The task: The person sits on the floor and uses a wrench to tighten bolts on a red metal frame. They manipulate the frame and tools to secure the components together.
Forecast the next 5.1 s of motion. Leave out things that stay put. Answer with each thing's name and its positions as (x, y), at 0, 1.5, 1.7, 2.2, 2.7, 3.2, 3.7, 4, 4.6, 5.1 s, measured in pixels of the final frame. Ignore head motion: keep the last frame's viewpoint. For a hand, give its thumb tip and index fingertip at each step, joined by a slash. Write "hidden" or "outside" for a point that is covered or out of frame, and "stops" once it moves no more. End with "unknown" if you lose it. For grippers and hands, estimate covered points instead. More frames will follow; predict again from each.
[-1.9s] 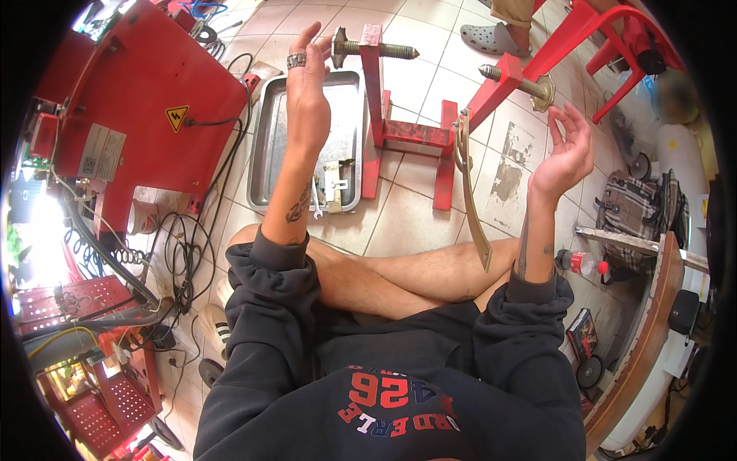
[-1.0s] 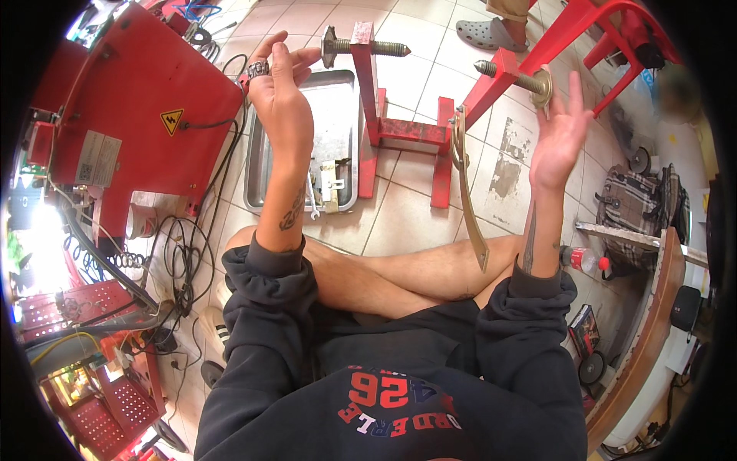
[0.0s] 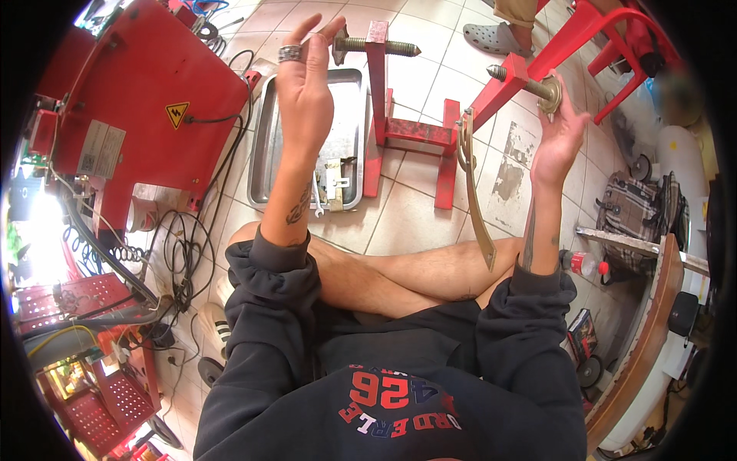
pointed threaded bolt with disc head: (374, 46) (373, 45) (373, 46) (369, 46) (365, 46) (362, 46) (360, 45) (356, 48) (365, 43) (357, 47)
left hand: (312, 38)/(331, 23) (314, 38)/(325, 32) (292, 34)/(311, 31) (302, 38)/(320, 40) (299, 37)/(320, 31) (318, 37)/(337, 20) (314, 32)/(339, 49) (327, 22)/(343, 37) (336, 15)/(355, 51) (339, 32)/(349, 22)
right hand: (591, 115)/(555, 79) (587, 122)/(549, 97) (606, 130)/(561, 89) (593, 126)/(556, 108) (596, 126)/(560, 90) (590, 108)/(556, 91) (574, 99)/(556, 87) (591, 114)/(562, 88) (560, 81)/(543, 71) (432, 50)/(433, 32)

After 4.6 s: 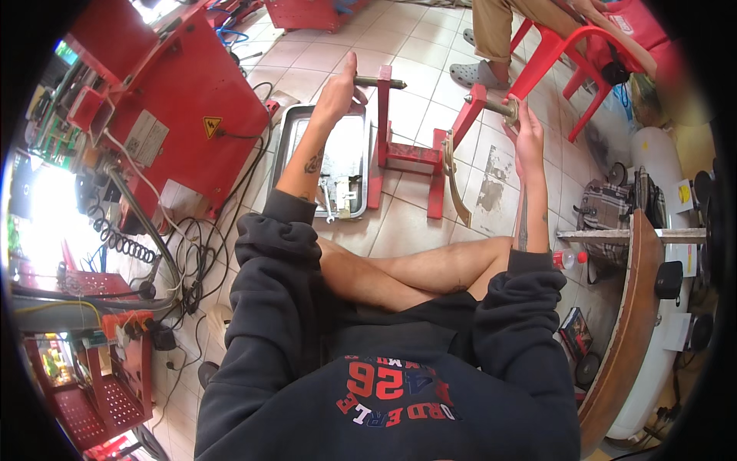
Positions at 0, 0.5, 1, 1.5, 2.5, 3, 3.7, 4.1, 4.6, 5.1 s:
left hand: (355, 59)/(365, 88) (356, 72)/(362, 65) (370, 87)/(359, 63) (368, 87)/(363, 63) (377, 89)/(364, 62) (372, 87)/(360, 61) (371, 88)/(357, 58) (377, 88)/(363, 60) (377, 87)/(362, 59) (366, 82)/(361, 60)
right hand: (519, 101)/(508, 97) (422, 86)/(422, 73) (407, 81)/(408, 96) (407, 74)/(408, 103) (411, 79)/(409, 84) (410, 80)/(410, 81) (410, 75)/(413, 91) (409, 73)/(411, 94) stops

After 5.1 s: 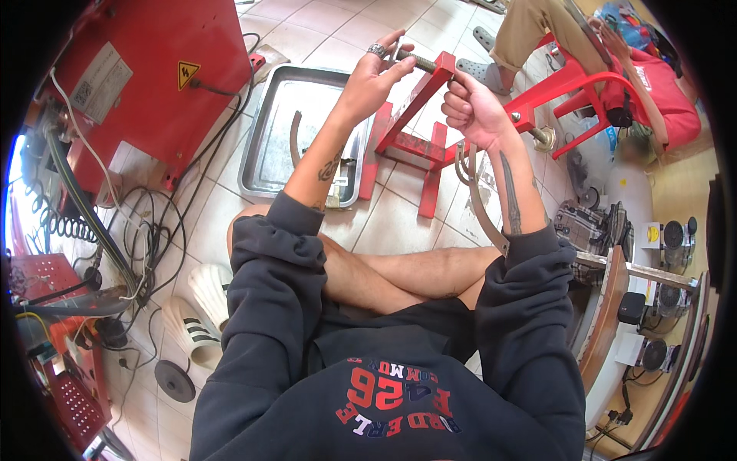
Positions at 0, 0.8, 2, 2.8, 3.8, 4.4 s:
pointed threaded bolt with disc head: (421, 63) (408, 61) (417, 65) (403, 57) (401, 57) (409, 59)
left hand: (408, 59)/(401, 32) (367, 33)/(389, 53) (407, 56)/(404, 39) (410, 71)/(400, 30) (410, 66)/(404, 32) (399, 62)/(394, 30)
right hand: (454, 70)/(448, 94) (422, 69)/(430, 58) (417, 71)/(423, 48) (420, 65)/(421, 46) (412, 68)/(412, 47) (411, 72)/(417, 52)

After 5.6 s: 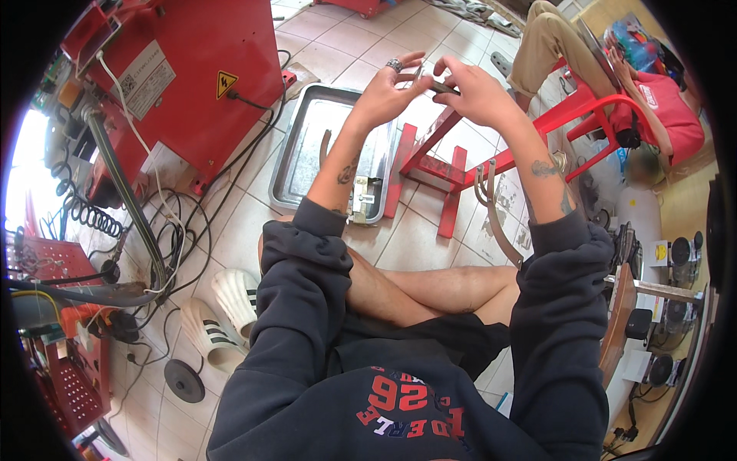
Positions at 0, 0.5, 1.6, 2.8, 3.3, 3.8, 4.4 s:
pointed threaded bolt with disc head: (438, 86) (432, 85) (429, 83) (431, 85) (430, 85) (438, 88) (333, 147)
left hand: (430, 79)/(422, 63) (425, 69)/(422, 64) (426, 85)/(424, 62) (420, 68)/(416, 72) (418, 65)/(411, 72) (427, 83)/(424, 67) (348, 136)/(335, 130)
right hand: (439, 95)/(443, 78) (439, 95)/(443, 77) (434, 99)/(436, 77) (435, 91)/(441, 82) (433, 95)/(438, 83) (437, 93)/(435, 78) (483, 120)/(486, 106)

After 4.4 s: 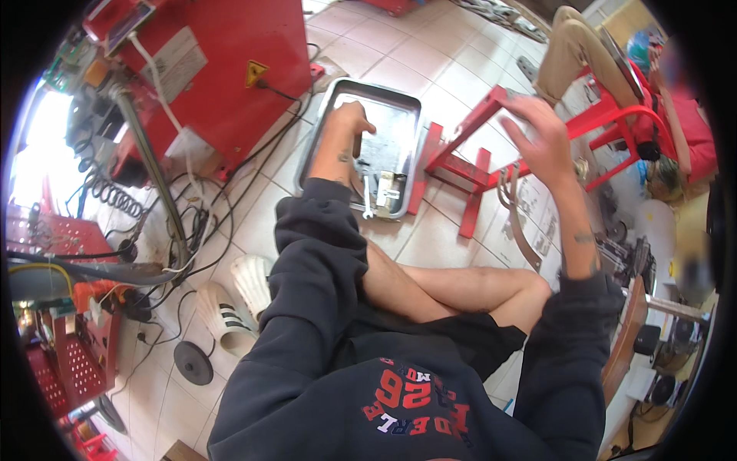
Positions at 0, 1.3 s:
right hand: (507, 121)/(510, 108) (541, 236)/(537, 234)

